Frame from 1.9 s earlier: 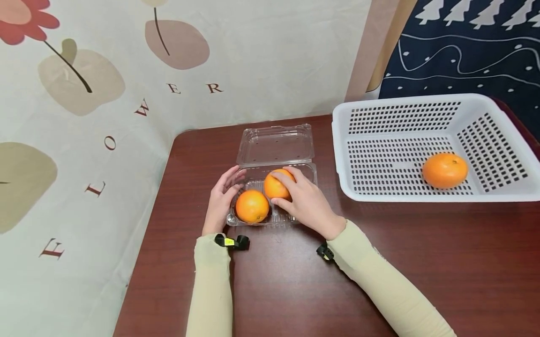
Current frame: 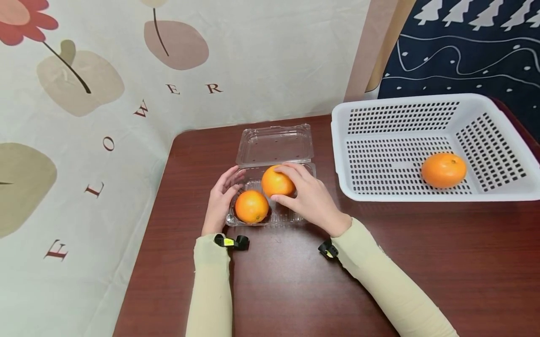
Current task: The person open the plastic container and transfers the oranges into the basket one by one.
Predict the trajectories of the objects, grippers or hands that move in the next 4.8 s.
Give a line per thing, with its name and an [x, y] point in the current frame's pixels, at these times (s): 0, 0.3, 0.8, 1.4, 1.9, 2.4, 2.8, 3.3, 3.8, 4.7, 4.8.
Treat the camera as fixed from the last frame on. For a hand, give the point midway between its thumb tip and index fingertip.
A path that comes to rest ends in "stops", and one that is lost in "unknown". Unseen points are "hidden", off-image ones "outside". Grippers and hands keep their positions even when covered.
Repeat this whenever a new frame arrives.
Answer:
orange: [278, 183] [279, 181] [281, 177] [284, 175] [288, 169] [293, 166] [294, 166] [294, 165] [294, 166] [299, 166] [299, 166]
right hand: [265, 185] [266, 184] [269, 181] [272, 176] [277, 172] [282, 169] [283, 168] [283, 169] [285, 171] [293, 171] [294, 172]

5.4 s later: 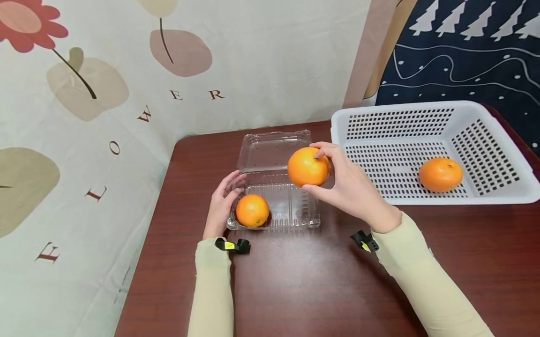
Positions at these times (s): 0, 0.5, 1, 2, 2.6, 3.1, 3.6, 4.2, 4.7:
orange: [308, 168] [315, 165] [315, 163] [327, 156] [331, 153] [339, 144] [347, 138] [357, 134] [365, 131]
right hand: [304, 176] [309, 174] [311, 172] [320, 160] [326, 156] [333, 149] [340, 141] [345, 135] [352, 133]

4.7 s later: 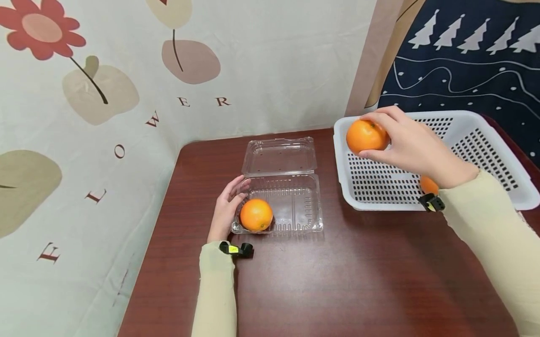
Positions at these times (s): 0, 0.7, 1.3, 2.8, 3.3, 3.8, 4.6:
orange: [367, 137] [375, 132] [381, 129] [394, 127] [399, 130] [402, 132] [408, 136]
right hand: [354, 138] [363, 132] [367, 130] [385, 118] [391, 120] [396, 122] [401, 126]

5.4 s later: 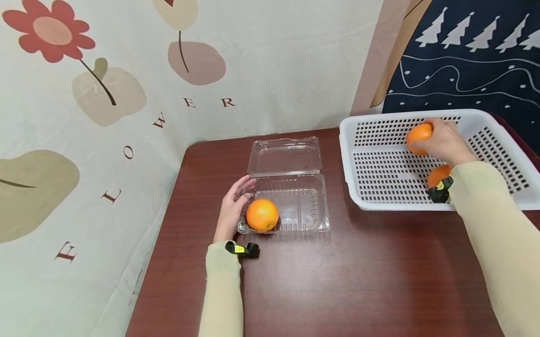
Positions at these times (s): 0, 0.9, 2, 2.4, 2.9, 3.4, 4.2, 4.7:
orange: [422, 139] [426, 145] [425, 146] [424, 148] [423, 147] [423, 147] [429, 151] [429, 151]
right hand: [414, 129] [416, 138] [414, 141] [414, 140] [413, 140] [414, 142] [414, 133] [408, 123]

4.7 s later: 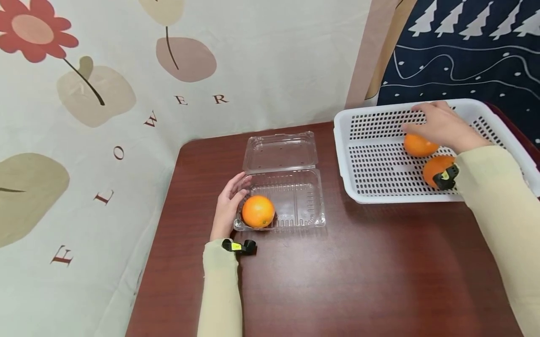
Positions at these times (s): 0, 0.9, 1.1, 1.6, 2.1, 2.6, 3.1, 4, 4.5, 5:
right hand: [403, 115] [366, 121] [359, 128] [338, 146] [323, 155] [323, 146] [321, 147] [301, 164] [289, 171] [281, 177]

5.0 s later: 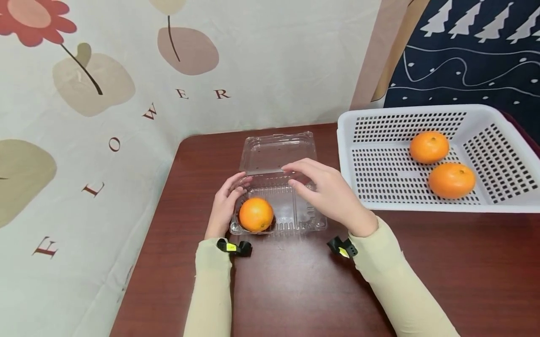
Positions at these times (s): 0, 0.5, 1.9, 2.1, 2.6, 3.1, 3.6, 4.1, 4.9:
right hand: [278, 177] [270, 184] [257, 201] [255, 203] [251, 205] [249, 207] [251, 213] stops

